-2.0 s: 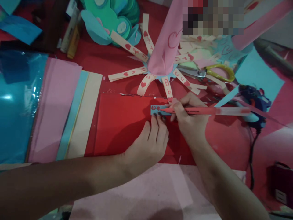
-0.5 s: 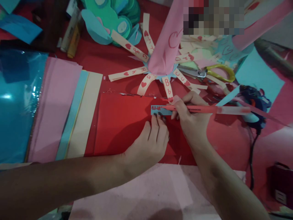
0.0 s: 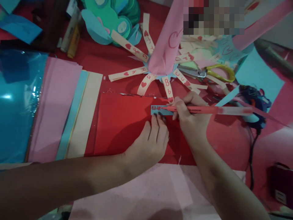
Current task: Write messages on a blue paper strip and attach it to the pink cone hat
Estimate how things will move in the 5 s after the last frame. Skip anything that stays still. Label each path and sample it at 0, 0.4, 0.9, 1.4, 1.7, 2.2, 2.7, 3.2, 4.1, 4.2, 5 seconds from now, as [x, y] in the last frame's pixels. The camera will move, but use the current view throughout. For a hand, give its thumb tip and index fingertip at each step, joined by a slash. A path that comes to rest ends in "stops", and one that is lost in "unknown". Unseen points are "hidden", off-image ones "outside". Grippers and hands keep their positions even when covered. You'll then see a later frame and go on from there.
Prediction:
red pen: [208, 110] [208, 110] [208, 109] [209, 109] [210, 110] [212, 109] [212, 108] [213, 108] [213, 108] [214, 108] [215, 106]

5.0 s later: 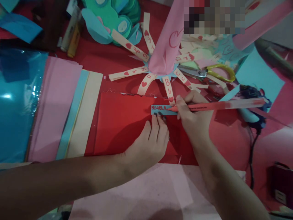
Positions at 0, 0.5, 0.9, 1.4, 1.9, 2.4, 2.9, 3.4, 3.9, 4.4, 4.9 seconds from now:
red pen: [215, 106] [218, 106] [218, 106] [218, 106] [218, 106] [218, 105] [218, 106] [225, 106] stops
right hand: [177, 96]/[183, 111] [180, 95]/[186, 109] [181, 95]/[186, 108] [182, 95]/[186, 108] [181, 96]/[186, 110] [182, 95]/[187, 109] [180, 97]/[186, 111] [195, 88]/[185, 103] [180, 93]/[187, 110] [180, 97]/[186, 111] [182, 95]/[187, 110]

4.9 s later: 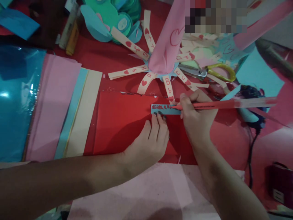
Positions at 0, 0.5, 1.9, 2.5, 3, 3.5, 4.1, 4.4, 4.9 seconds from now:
red pen: [224, 105] [225, 104] [226, 105] [227, 105] [230, 102] stops
right hand: [182, 94]/[187, 110] [183, 94]/[189, 109] [184, 95]/[189, 109] [183, 97]/[191, 111] [188, 95]/[194, 108] [189, 94]/[194, 108] [189, 95]/[195, 108] [186, 98]/[193, 110] [186, 97]/[193, 109]

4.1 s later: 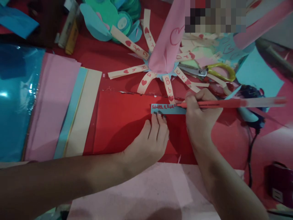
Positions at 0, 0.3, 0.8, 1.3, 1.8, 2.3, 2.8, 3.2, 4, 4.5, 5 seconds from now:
red pen: [231, 103] [230, 102] [230, 102] [232, 101] [230, 100] [232, 101] [233, 107] [234, 105] [250, 148] [211, 120] [213, 117]
long light blue paper strip: [176, 111] [176, 111] [176, 111] [176, 111] [176, 112] [181, 112] [176, 110] [173, 108] [174, 111] [162, 111] [162, 110]
left hand: [163, 135]/[164, 119] [163, 135]/[164, 119] [163, 135]/[164, 119] [163, 135]/[165, 119] [162, 134]/[165, 118] [165, 134]/[165, 117] [161, 135]/[163, 118] [170, 140]/[178, 123] [164, 136]/[171, 122] [164, 138]/[166, 124] [163, 139]/[166, 123]
right hand: [189, 95]/[195, 108] [186, 98]/[193, 109] [186, 96]/[193, 109] [186, 98]/[194, 109] [187, 97]/[195, 109] [198, 90]/[202, 105] [198, 91]/[197, 106] [200, 89]/[196, 106] [215, 107]/[199, 115] [176, 107]/[172, 106] [178, 100]/[169, 107]

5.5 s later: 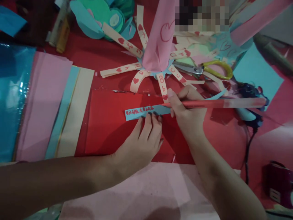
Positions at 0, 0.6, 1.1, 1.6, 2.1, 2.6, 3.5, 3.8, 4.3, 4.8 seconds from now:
red pen: [213, 103] [203, 109] [203, 109] [203, 112] [203, 113] [206, 108] [207, 107] stops
right hand: [168, 91]/[178, 107] [164, 97]/[171, 111] [163, 98]/[170, 112] [163, 98]/[172, 112] [163, 99]/[172, 114] [164, 99]/[175, 113] [166, 98]/[176, 112] stops

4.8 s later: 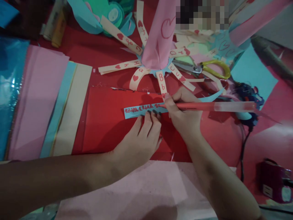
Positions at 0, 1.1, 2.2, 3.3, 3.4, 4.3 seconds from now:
red pen: [207, 106] [210, 103] [213, 104] [214, 105] [214, 105] [218, 102]
right hand: [166, 95]/[176, 109] [168, 92]/[179, 107] [171, 94]/[179, 108] [170, 94]/[181, 109] [171, 94]/[181, 109] [174, 91]/[185, 107]

